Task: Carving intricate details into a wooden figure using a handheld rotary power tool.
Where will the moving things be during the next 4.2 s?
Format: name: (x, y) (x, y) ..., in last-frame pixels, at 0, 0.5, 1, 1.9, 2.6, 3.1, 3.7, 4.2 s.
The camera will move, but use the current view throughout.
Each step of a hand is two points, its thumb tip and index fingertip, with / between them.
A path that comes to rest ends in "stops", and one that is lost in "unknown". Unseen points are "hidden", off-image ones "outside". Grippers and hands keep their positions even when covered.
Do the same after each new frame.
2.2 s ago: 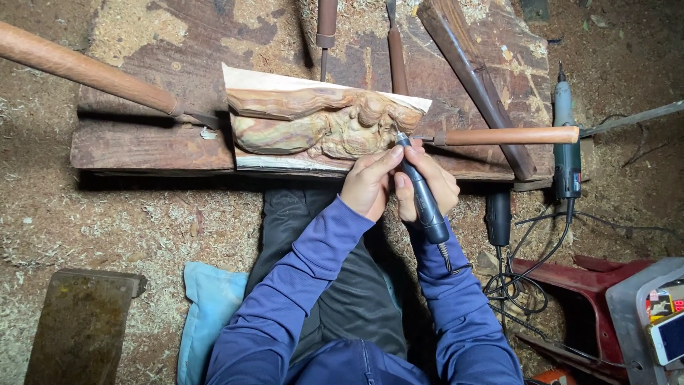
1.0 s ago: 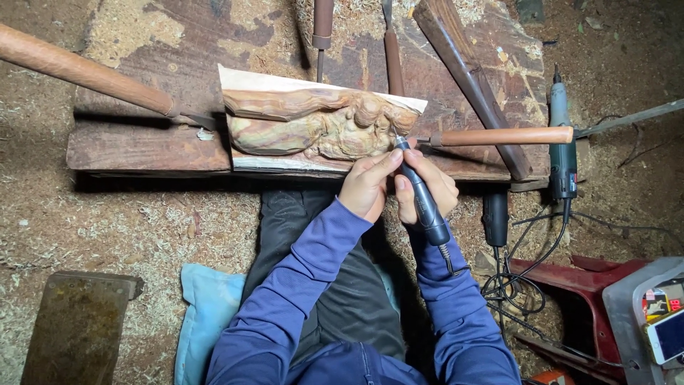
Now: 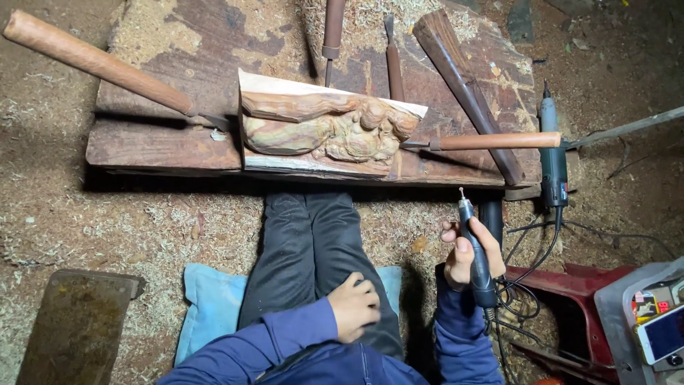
slim dark blue rotary carving tool: (476, 255) (463, 256) (427, 215) (422, 196) stops
left hand: (378, 320)/(377, 318) (391, 331)/(400, 328) (406, 186)/(418, 178) (404, 155)/(418, 157) stops
right hand: (463, 241)/(471, 224) (446, 238)/(456, 218) (416, 210)/(423, 178) (403, 180)/(414, 157) stops

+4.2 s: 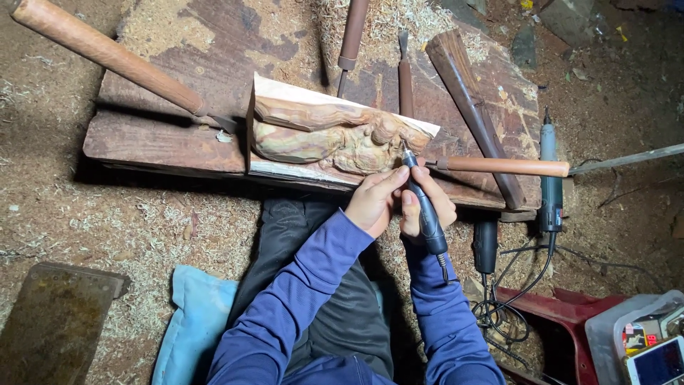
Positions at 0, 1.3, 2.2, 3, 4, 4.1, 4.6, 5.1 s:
slim dark blue rotary carving tool: (424, 205) (426, 213) (433, 213) (440, 209) (443, 205) stops
left hand: (408, 167)/(419, 169) (416, 175)/(425, 181) (419, 177)/(422, 190) (423, 177)/(429, 172) (423, 175)/(428, 172) (422, 174)/(428, 172) (422, 174)/(427, 174) (420, 170)/(426, 168)
right hand: (407, 192)/(418, 168) (411, 197)/(421, 177) (418, 200)/(427, 180) (431, 197)/(435, 177) (433, 196)/(435, 171) (432, 194)/(433, 171) stops

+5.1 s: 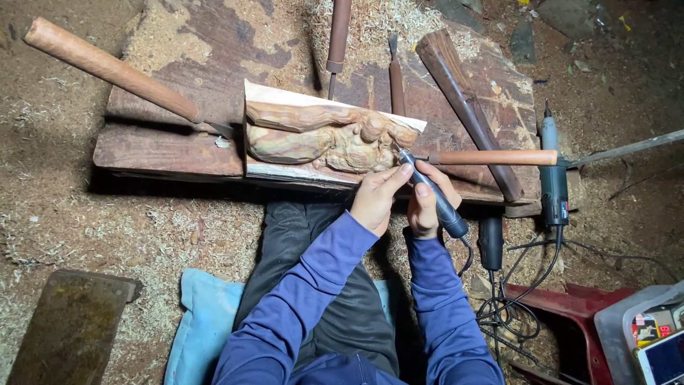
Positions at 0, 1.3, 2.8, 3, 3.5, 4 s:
left hand: (412, 165)/(419, 164) (413, 162)/(418, 161) (407, 163)/(411, 168) (406, 165)/(410, 169) (404, 165)/(408, 174) (405, 165)/(408, 175)
right hand: (420, 185)/(424, 164) (411, 184)/(416, 166) (408, 182)/(413, 163) stops

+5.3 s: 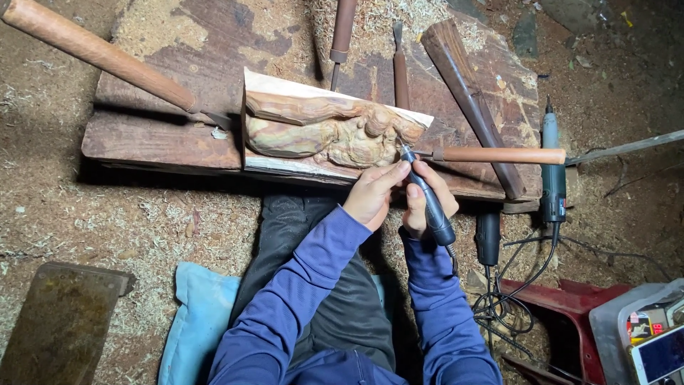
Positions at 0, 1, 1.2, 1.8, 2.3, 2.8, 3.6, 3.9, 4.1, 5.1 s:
slim dark blue rotary carving tool: (427, 197) (431, 199) (432, 199) (439, 201) (457, 205) (476, 215) (457, 188) stops
left hand: (415, 160)/(420, 164) (417, 164)/(422, 168) (417, 164)/(423, 165) (423, 169)/(428, 172) (439, 182)/(440, 193) (453, 196)/(450, 212) (428, 164)/(429, 181) stops
right hand: (413, 183)/(422, 163) (416, 186)/(423, 167) (417, 185)/(423, 166) (427, 188)/(432, 169) (457, 201)/(447, 180) (468, 205)/(457, 187) (443, 172)/(434, 153) (443, 171)/(435, 151) stops

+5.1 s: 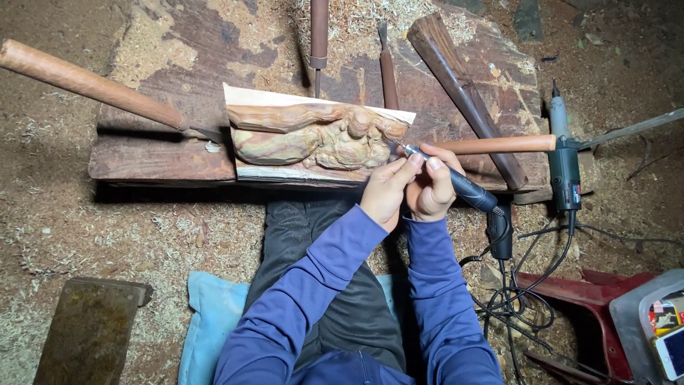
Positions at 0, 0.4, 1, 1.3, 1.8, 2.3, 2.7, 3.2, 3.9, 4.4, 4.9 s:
slim dark blue rotary carving tool: (451, 180) (451, 178) (454, 177) (451, 176) (450, 176) (450, 178) (448, 177) (450, 178) (451, 177) (450, 176) (434, 217)
right hand: (430, 160)/(422, 142) (431, 159)/(422, 142) (434, 159)/(426, 143) (431, 159)/(422, 143) (435, 158)/(425, 142) (431, 160)/(421, 144) (431, 162)/(422, 146) (432, 161)/(423, 145) (432, 160)/(422, 144) (433, 158)/(422, 142) (419, 196)/(436, 171)

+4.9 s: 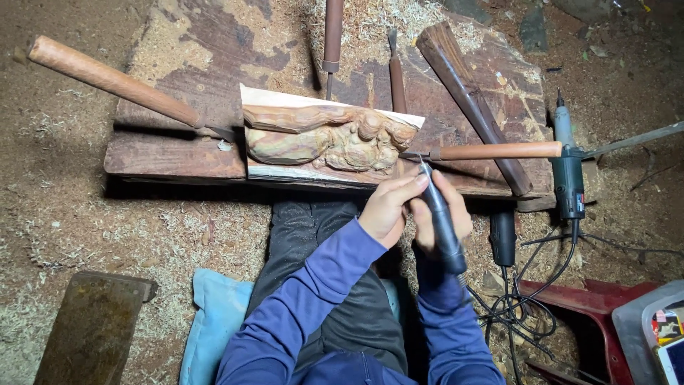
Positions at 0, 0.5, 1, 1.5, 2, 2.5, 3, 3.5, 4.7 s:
slim dark blue rotary carving tool: (441, 218) (409, 204) (406, 202) (403, 203) (400, 204) (401, 205) (404, 202) (436, 194) (434, 183)
left hand: (428, 168)/(430, 187) (414, 168)/(419, 176) (410, 164)/(417, 168) (409, 165)/(417, 170) (408, 165)/(415, 170) (406, 164)/(414, 169) (404, 162)/(413, 168) (423, 156)/(430, 155) (423, 144)/(429, 141)
right hand: (427, 197)/(444, 173) (416, 211)/(425, 176) (409, 202)/(420, 167) (404, 206)/(417, 171) (400, 206)/(413, 171) (403, 207)/(412, 172) (406, 208)/(412, 173) (433, 203)/(432, 153) (433, 192)/(426, 149)

